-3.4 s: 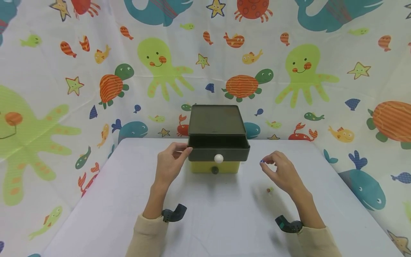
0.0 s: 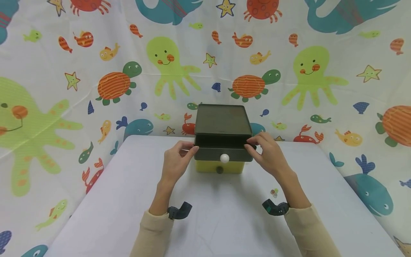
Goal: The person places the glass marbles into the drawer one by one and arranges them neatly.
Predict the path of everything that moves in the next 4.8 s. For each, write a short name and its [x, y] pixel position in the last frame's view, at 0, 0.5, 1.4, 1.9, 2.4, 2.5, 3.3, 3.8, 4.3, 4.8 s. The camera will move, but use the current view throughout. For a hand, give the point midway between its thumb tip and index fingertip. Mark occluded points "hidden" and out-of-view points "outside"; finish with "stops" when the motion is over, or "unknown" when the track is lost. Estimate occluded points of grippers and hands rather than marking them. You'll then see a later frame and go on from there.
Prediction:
right hand: [244, 146] [248, 149] [256, 153] [259, 157] [263, 161] [263, 162] [265, 166] [267, 169] [269, 174] [270, 177]

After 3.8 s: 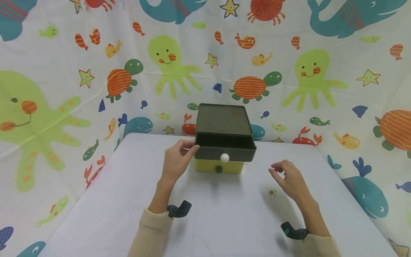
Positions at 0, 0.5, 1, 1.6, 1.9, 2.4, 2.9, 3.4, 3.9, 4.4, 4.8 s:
right hand: [269, 170] [270, 175] [271, 179] [270, 183] [269, 185] [270, 186] stops

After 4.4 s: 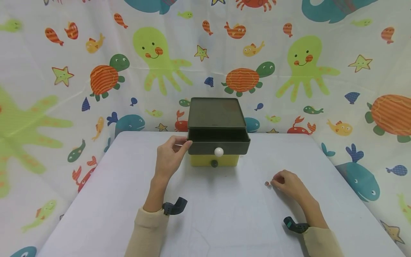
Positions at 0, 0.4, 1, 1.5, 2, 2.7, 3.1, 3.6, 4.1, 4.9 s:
yellow-green glass marble: [272, 183] [271, 182] [271, 179] [270, 178] [269, 175] [268, 172] [267, 169] [263, 165] [261, 163] [257, 159]
right hand: [270, 183] [270, 183] [269, 180] [268, 178] [267, 177] [265, 174] [264, 171] [259, 167] [257, 165] [253, 161]

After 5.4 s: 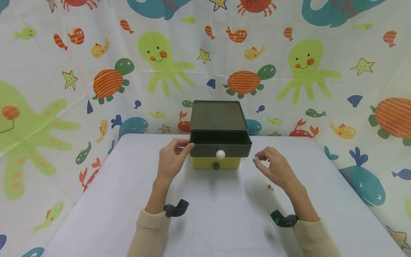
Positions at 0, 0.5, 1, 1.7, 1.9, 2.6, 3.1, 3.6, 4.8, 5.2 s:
yellow-green glass marble: [256, 158] [252, 155] [251, 153] [248, 149] [247, 148] [245, 141] hidden hidden hidden hidden
right hand: [252, 161] [248, 157] [248, 155] [246, 151] [245, 149] [243, 143] [243, 143] [247, 143] [258, 153] [259, 156]

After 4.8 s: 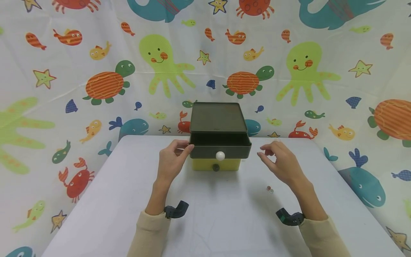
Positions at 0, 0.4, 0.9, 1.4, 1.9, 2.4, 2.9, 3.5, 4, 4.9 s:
right hand: [257, 154] [258, 156] [259, 161] [260, 166] [260, 169] [261, 172] [263, 175] [262, 180] [264, 183] [264, 188]

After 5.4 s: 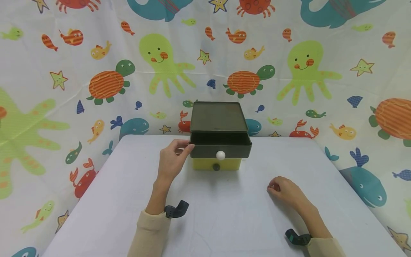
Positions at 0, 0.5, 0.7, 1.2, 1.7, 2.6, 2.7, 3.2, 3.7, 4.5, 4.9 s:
red glass marble: [269, 188] [269, 188] [269, 188] [269, 185] [269, 179] [268, 167] [267, 166] [263, 157] [256, 146] [244, 139] hidden
right hand: [266, 190] [266, 191] [266, 191] [267, 187] [267, 181] [264, 170] [264, 168] [260, 159] [252, 149] [242, 142] [242, 142]

